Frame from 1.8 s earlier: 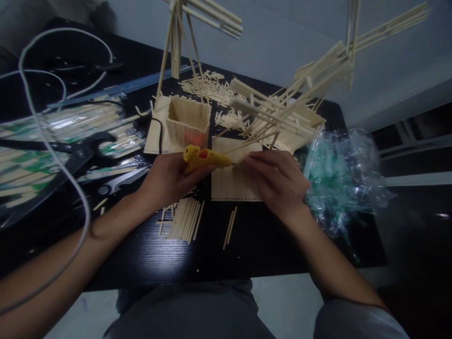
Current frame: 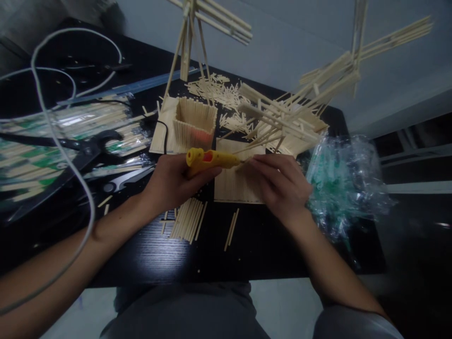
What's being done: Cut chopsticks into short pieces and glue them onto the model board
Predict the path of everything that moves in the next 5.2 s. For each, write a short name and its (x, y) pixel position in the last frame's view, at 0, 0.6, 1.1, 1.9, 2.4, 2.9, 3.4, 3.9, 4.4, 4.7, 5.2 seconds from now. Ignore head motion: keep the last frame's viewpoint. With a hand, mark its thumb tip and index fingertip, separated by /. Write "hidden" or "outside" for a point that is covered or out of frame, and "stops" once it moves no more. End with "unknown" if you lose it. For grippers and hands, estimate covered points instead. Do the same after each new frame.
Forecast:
yellow hot glue gun: (210, 159) (210, 162) (210, 162) (211, 162) (210, 164) (210, 167) (209, 166) (209, 167) (209, 164) (209, 165) (210, 170)
short chopstick piece: (230, 232) (230, 232) (230, 232) (230, 232) (230, 232) (230, 232) (230, 232) (230, 232) (230, 232) (227, 230) (221, 222)
left hand: (218, 169)/(200, 178) (217, 172)/(198, 179) (217, 170)/(198, 179) (214, 173)/(197, 178) (214, 173)/(199, 179) (213, 175)/(200, 178) (212, 173)/(196, 178) (212, 175)/(199, 178) (212, 173)/(199, 177) (212, 173)/(199, 176) (211, 179)/(199, 179)
right hand: (256, 170)/(246, 161) (256, 170)/(245, 162) (255, 165)/(247, 155) (255, 162)/(245, 158) (255, 163)/(244, 159) (255, 165)/(242, 160) (254, 165)/(243, 159) (252, 166)/(240, 159) (228, 228)/(237, 210) (225, 240)/(235, 207) (243, 221)/(242, 228)

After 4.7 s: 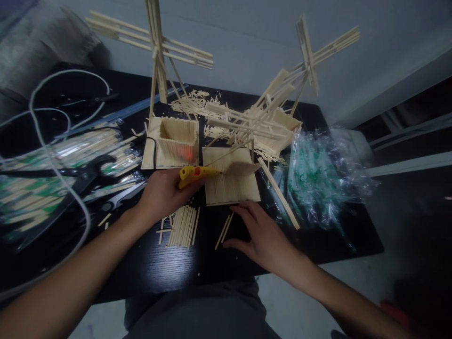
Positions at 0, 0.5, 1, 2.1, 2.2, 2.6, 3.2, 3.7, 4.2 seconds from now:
short chopstick piece: (227, 228) (226, 229) (236, 192) (230, 176) (230, 176) (230, 176) (230, 176) (226, 171) (226, 171)
short chopstick piece: (222, 232) (216, 225) stops
right hand: (223, 243)/(228, 209) (237, 221)/(237, 228) (247, 195)/(245, 197) (240, 178)/(231, 181) (241, 179)/(231, 181) (243, 179)/(232, 182) (235, 176)/(227, 177) (232, 172)/(224, 168) (231, 168)/(228, 169)

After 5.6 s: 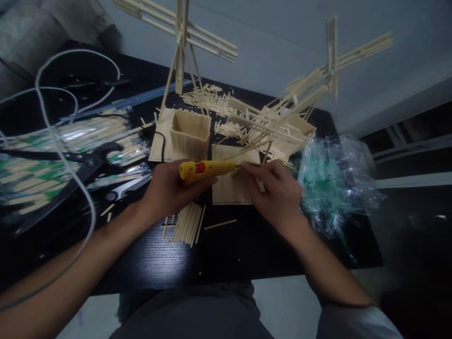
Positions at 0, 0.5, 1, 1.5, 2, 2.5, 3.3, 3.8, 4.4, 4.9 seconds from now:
yellow hot glue gun: (203, 169) (204, 166) (206, 167) (206, 168) (208, 170) (211, 177) (209, 174) (209, 175) (205, 174) (205, 171)
left hand: (214, 179)/(203, 181) (215, 176)/(205, 175) (213, 177)/(203, 179) (213, 177)/(203, 179) (212, 181)/(201, 183) (215, 185)/(200, 189) (209, 183)/(198, 185) (210, 185)/(198, 187) (209, 182)/(193, 188) (208, 180)/(195, 185)
right hand: (251, 171)/(241, 166) (252, 171)/(242, 166) (255, 170)/(243, 167) (254, 170)/(242, 168) (248, 170)/(241, 169) (248, 169)/(239, 168) (249, 169)/(239, 168) (249, 168)/(241, 169) (275, 166)/(268, 172) (227, 224)/(219, 224)

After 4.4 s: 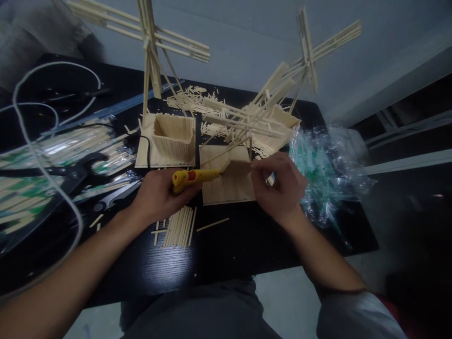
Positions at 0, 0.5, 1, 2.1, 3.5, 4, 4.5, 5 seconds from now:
short chopstick piece: (213, 224) (211, 227) (238, 179) (229, 174) (224, 171) stops
right hand: (259, 163)/(251, 169) (221, 224)/(213, 225) (234, 182)/(231, 184) (232, 176)/(231, 171) (235, 176)/(224, 169) (238, 176)/(225, 167) stops

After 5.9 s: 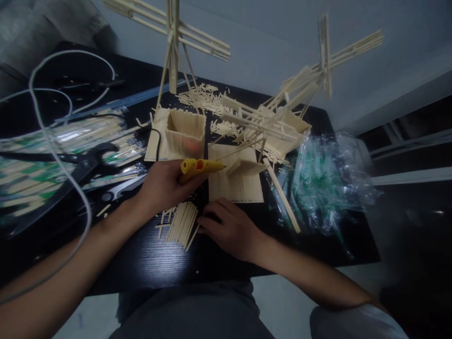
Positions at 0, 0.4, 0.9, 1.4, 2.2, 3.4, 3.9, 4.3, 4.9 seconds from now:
short chopstick piece: (194, 236) (205, 217) (243, 182) (238, 181) (237, 176) (236, 174) stops
right hand: (198, 224)/(199, 223) (216, 211)/(213, 220) (242, 182)/(238, 184) (238, 181)/(234, 181) (240, 176)/(240, 175) (240, 176)/(235, 173) (239, 175)/(234, 167) stops

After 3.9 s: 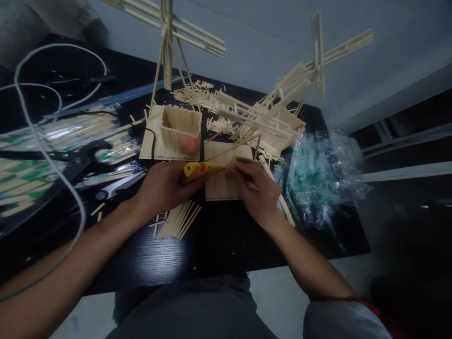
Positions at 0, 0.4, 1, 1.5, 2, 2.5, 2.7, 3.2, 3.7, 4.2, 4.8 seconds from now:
yellow hot glue gun: (203, 169) (203, 169) (192, 167) (195, 165) (196, 165) (198, 166) (198, 165) (198, 165) (199, 167) (204, 169) (207, 169)
right hand: (235, 172)/(230, 164) (235, 171)/(230, 167) (239, 172)/(229, 166) (239, 172)/(230, 167) (242, 173)/(231, 167) (241, 171)/(232, 167) (241, 173)/(231, 165) (241, 172)/(230, 165) (251, 177)/(241, 176) (198, 204)/(170, 209) outside/(12, 285)

